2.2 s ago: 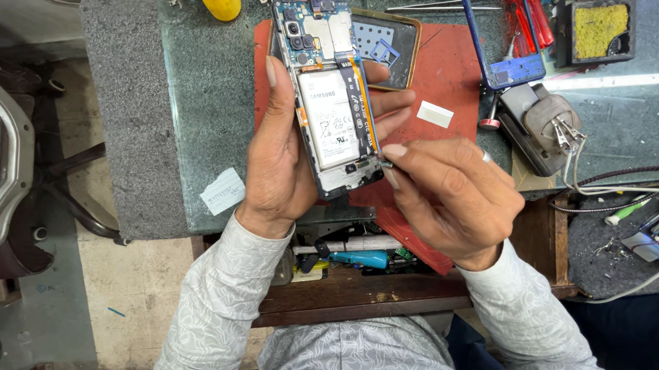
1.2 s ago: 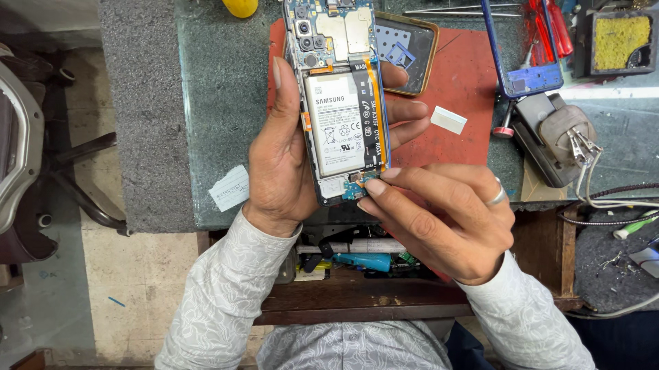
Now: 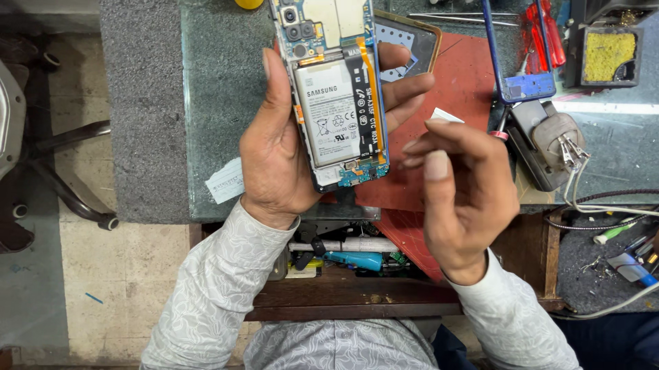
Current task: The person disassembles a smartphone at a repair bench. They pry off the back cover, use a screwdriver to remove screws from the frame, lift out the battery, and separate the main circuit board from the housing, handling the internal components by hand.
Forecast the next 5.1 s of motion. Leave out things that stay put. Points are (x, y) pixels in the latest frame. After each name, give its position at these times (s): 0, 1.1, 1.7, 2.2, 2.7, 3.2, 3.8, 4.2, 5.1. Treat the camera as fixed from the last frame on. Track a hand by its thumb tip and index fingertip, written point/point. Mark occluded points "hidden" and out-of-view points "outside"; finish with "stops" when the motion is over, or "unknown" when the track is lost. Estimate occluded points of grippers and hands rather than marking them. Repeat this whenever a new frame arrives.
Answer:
opened Samsung smartphone: (332, 90) (358, 95) (376, 114) (377, 111) (387, 118) (388, 119) (390, 118) (386, 118) (383, 120)
blue main circuit board: (324, 21) (354, 35) (383, 60) (383, 69) (401, 84) (398, 123) (387, 155) (380, 158) (376, 157)
left hand: (255, 58)/(369, 33) (349, 85)/(376, 36) (386, 118)/(374, 20) (390, 121)/(375, 42) (400, 129)/(390, 43) (406, 148)/(388, 37) (403, 161)/(385, 45) (399, 165)/(384, 36) (380, 161)/(381, 50)
right hand: (439, 156)/(443, 125) (371, 179)/(412, 127) (410, 134)/(444, 70) (421, 140)/(442, 59) (432, 129)/(453, 82) (423, 139)/(439, 127) (424, 170)/(431, 155) (412, 160)/(424, 161) (407, 162)/(423, 162)

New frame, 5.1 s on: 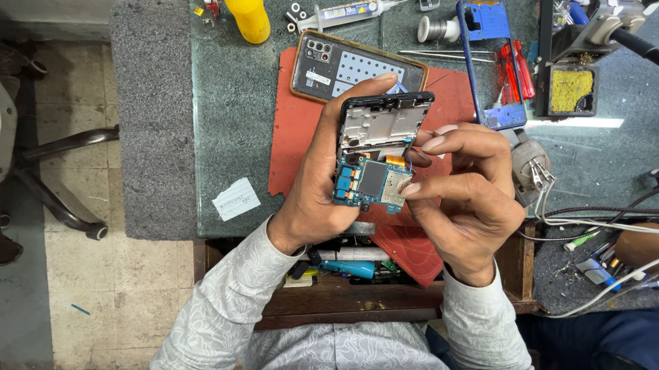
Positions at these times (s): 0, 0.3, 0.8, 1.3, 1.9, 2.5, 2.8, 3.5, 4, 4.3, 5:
blue main circuit board: (373, 182) (374, 181) (399, 126) (393, 121) (384, 110) (360, 163) (346, 175) stops
left hand: (375, 185)/(378, 92) (396, 183)/(381, 87) (400, 167)/(392, 79) (388, 161)/(383, 79) (372, 172)/(374, 73) (389, 174)/(364, 74) (394, 183)/(364, 68) stops
right hand: (400, 186)/(414, 187) (407, 186)/(419, 186) (430, 150)/(448, 131) (436, 142)/(433, 123) (426, 142)/(418, 116) (392, 176)/(395, 161) (392, 186)/(393, 173) (391, 189)/(390, 178) (386, 185)/(390, 176) stops

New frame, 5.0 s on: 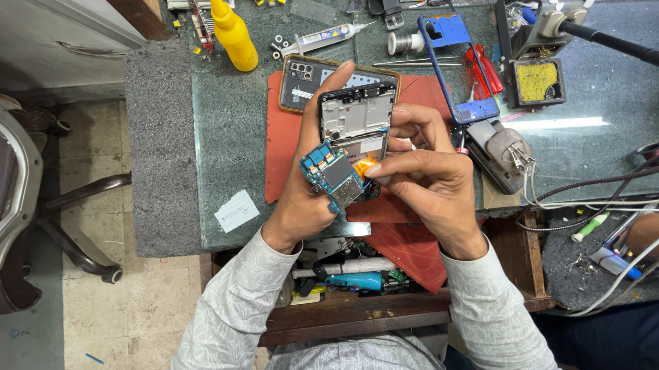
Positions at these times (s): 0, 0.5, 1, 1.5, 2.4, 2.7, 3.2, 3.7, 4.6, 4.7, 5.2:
blue main circuit board: (335, 176) (335, 176) (336, 176) (336, 175) (339, 175) (338, 175) (336, 174) (334, 173) (342, 154) (340, 153) (358, 110)
left hand: (378, 179)/(341, 79) (378, 180)/(341, 78) (377, 181)/(341, 79) (380, 179)/(342, 77) (386, 174)/(345, 77) (385, 174)/(344, 78) (381, 181)/(345, 78) (375, 180)/(343, 78) (372, 167)/(333, 79) (370, 170)/(331, 79) (347, 182)/(337, 74)
right hand: (377, 183)/(375, 171) (377, 182)/(376, 172) (378, 181)/(377, 172) (377, 182)/(377, 172) (379, 183)/(379, 172) (377, 184)/(379, 172) (376, 181)/(377, 171) (376, 181)/(376, 171) (379, 176)/(381, 139) (378, 175)/(380, 135) (384, 164)/(388, 128)

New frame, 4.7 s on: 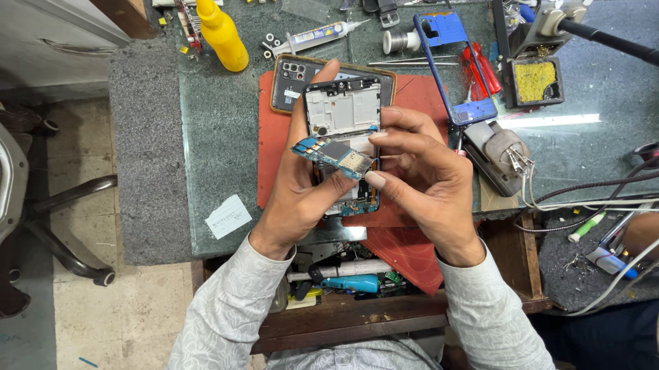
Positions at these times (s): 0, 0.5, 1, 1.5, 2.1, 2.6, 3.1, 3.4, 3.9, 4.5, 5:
opened Samsung smartphone: (344, 145) (351, 148) (346, 149) (330, 136) (327, 135) (342, 132) (340, 133) (340, 135) (366, 168) (364, 151) (368, 141)
blue main circuit board: (334, 156) (352, 112) (346, 104) (320, 90) (314, 92) (335, 90) (334, 93) (334, 94) (366, 180) (350, 190) (347, 174)
left hand: (365, 174)/(324, 80) (341, 187)/(330, 75) (291, 126)/(334, 75) (252, 124)/(309, 63) (316, 137)/(302, 65) (342, 130)/(329, 84) (332, 125)/(326, 90) (331, 129)/(332, 88) (368, 179)/(373, 143) (389, 177)/(366, 102) (399, 199)/(336, 82)
right hand: (373, 179)/(375, 138) (379, 167)/(383, 130) (384, 159)/(401, 107) (368, 160)/(395, 91) (322, 216)/(380, 103) (325, 208)/(395, 103) (322, 207)/(384, 103) (335, 191)/(403, 92) (372, 175)/(394, 114) (358, 174)/(393, 107) (369, 181)/(400, 119)

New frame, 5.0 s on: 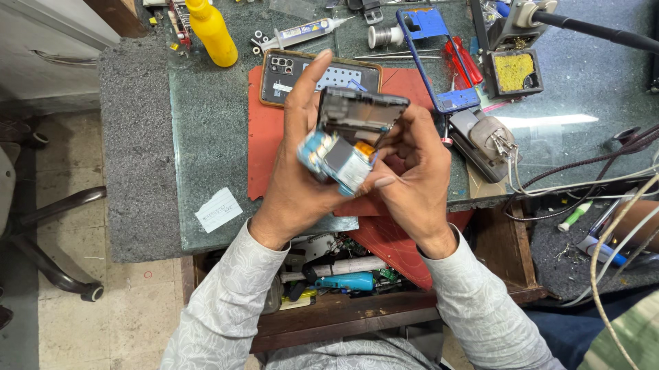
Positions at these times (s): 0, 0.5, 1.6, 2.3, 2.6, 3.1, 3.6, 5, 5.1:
opened Samsung smartphone: (355, 128) (357, 113) (379, 113) stops
blue main circuit board: (336, 162) (323, 133) (340, 127) stops
left hand: (387, 183)/(320, 68) (372, 170)/(316, 72) (378, 163)/(345, 83) (379, 162)/(346, 74) (380, 162)/(346, 77) (378, 163)/(345, 82) (379, 163)/(346, 74) stops
right hand: (358, 171)/(386, 108) (367, 155)/(385, 138) (374, 150)/(383, 110) stops

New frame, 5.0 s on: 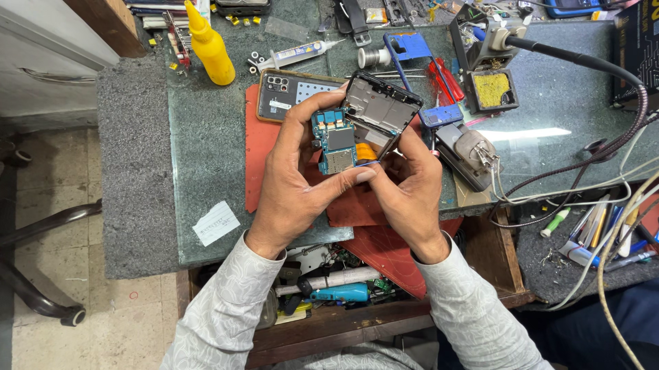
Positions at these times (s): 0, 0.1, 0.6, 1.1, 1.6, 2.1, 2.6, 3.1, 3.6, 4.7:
opened Samsung smartphone: (373, 124) (373, 124) (372, 124) (374, 125) (375, 126) (377, 123) (376, 122) (367, 130) (363, 146) (318, 181)
blue main circuit board: (335, 141) (335, 141) (334, 139) (335, 140) (337, 141) (339, 140) (339, 139) (348, 144) (385, 110) (361, 197)
left hand: (371, 175)/(338, 93) (372, 175)/(339, 93) (372, 175)/(336, 98) (371, 177)/(337, 101) (373, 177)/(338, 101) (371, 177)/(339, 101) (371, 175)/(338, 100) (373, 179)/(334, 93) (348, 164)/(346, 111) (375, 234)/(360, 165)
right hand: (368, 160)/(373, 126) (368, 160)/(373, 126) (368, 160)/(374, 123) (369, 160)/(374, 124) (368, 161)/(374, 123) (368, 161)/(375, 123) (364, 160)/(373, 121) (364, 166)/(371, 128) (362, 174)/(382, 126) (395, 158)/(393, 135)

